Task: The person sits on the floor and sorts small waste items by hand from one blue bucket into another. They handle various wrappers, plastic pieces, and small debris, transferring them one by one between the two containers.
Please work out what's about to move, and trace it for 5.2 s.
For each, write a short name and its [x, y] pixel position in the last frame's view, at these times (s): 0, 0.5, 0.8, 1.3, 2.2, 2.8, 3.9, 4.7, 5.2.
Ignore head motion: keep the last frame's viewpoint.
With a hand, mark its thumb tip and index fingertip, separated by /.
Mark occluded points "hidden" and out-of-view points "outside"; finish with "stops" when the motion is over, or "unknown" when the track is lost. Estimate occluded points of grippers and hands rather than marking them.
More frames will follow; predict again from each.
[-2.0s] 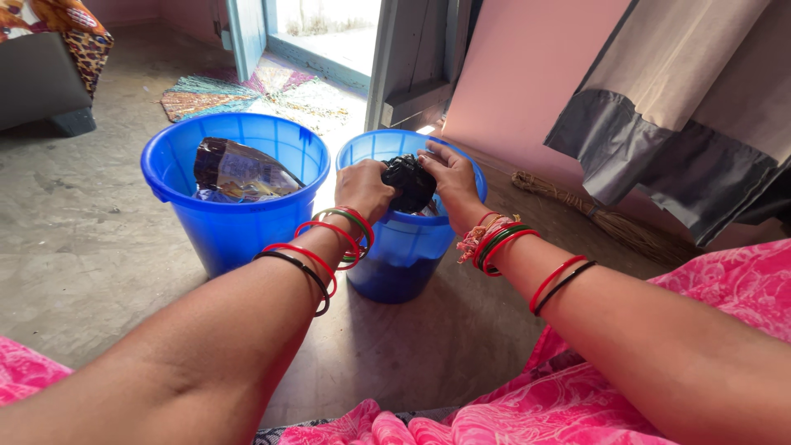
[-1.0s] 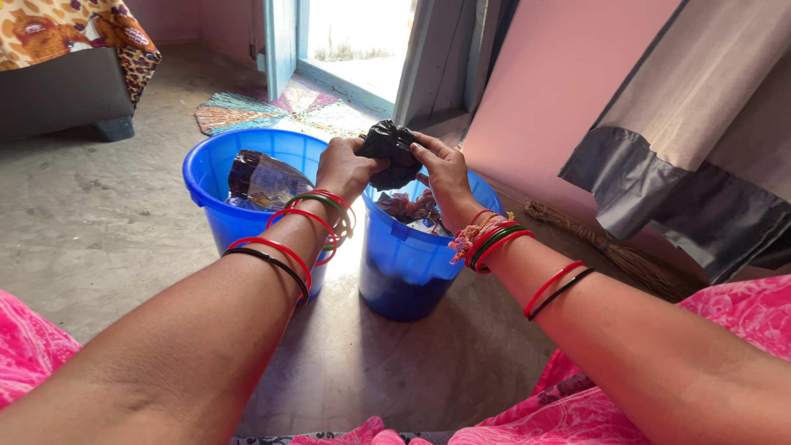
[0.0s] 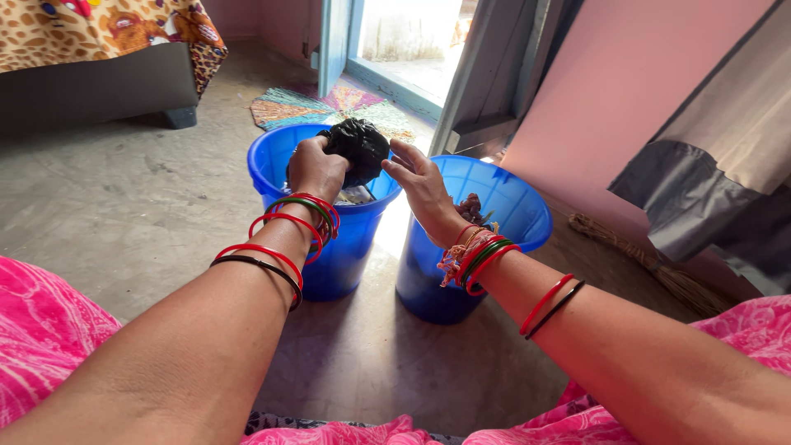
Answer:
crumpled black plastic bag: [357, 150] [327, 168] [337, 174] hidden hidden [324, 193] stops
left hand: [345, 163]/[342, 148] [323, 185]/[318, 173] [320, 180]/[323, 163] [331, 197]/[329, 193] [351, 185]/[359, 183] [404, 176]/[414, 160] [483, 208]/[471, 204] [477, 224]/[471, 214] [473, 222]/[468, 219]
right hand: [388, 161]/[390, 141] [346, 177]/[337, 166] [336, 201]/[334, 202] [342, 201]/[344, 186] [380, 199]/[372, 171] [429, 184]/[422, 159] [493, 194]/[487, 187] [482, 215]/[479, 214] [480, 214]/[481, 227]

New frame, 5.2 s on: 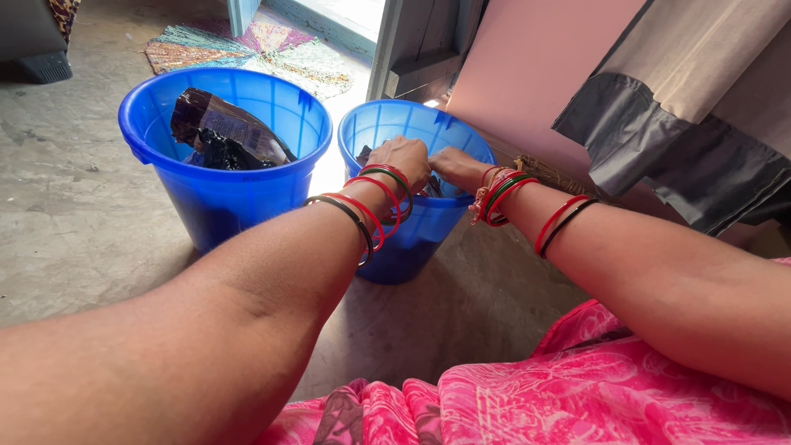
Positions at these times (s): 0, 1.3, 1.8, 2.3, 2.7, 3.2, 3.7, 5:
dried brown flower with stem: hidden [430, 155] [421, 146] [415, 148] [414, 145] [413, 141] [414, 126] [400, 92]
left hand: [416, 170]/[412, 168] [419, 179]/[411, 160] [419, 140]/[392, 130] [421, 163]/[401, 154] [414, 162]/[400, 157] [419, 154]/[401, 151] [428, 109]/[424, 127] [390, 77]/[405, 96]
right hand: [425, 162]/[428, 176] [457, 137]/[444, 135] [455, 131]/[435, 121] [446, 130]/[425, 124] [452, 129]/[432, 124] [467, 123]/[467, 106] [438, 129]/[434, 119] [425, 114]/[420, 105]

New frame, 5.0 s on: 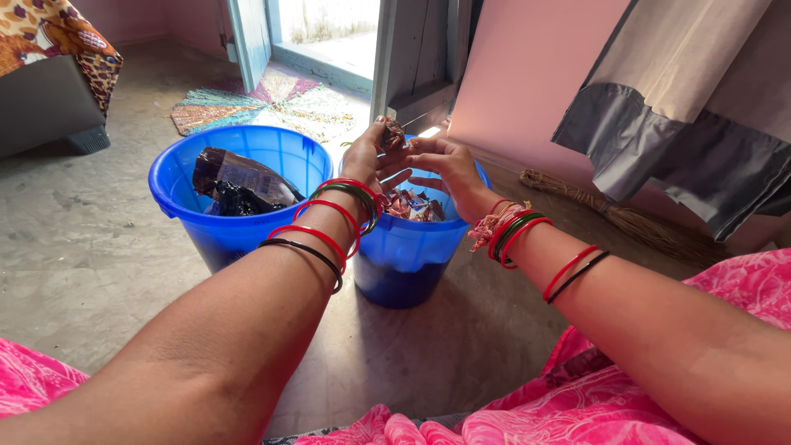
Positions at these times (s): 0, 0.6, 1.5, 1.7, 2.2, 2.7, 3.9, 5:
dried brown flower with stem: [391, 135] [383, 131] [345, 124] [327, 122] [308, 137] [300, 141] [281, 160] hidden
left hand: [379, 122]/[396, 137] [369, 116]/[387, 134] [326, 110]/[349, 123] [308, 106]/[332, 122] [291, 121]/[314, 131] [279, 123]/[305, 132] [262, 143]/[278, 150] [235, 138]/[244, 163]
right hand: [415, 155]/[411, 145] [401, 151]/[395, 142] [367, 150]/[377, 123] [352, 150]/[368, 110] [320, 171]/[333, 128] [301, 179]/[304, 165] [281, 197]/[281, 190] [282, 203]/[297, 169]

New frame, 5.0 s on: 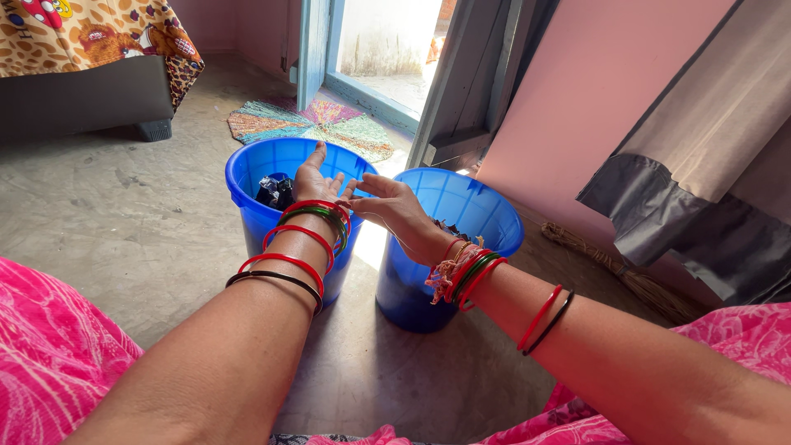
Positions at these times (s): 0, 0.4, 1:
left hand: [321, 143]/[317, 166] [327, 147]/[322, 168] [397, 141]/[379, 148]
right hand: [354, 204]/[365, 178] [367, 180]/[364, 176] [407, 168]/[397, 167]

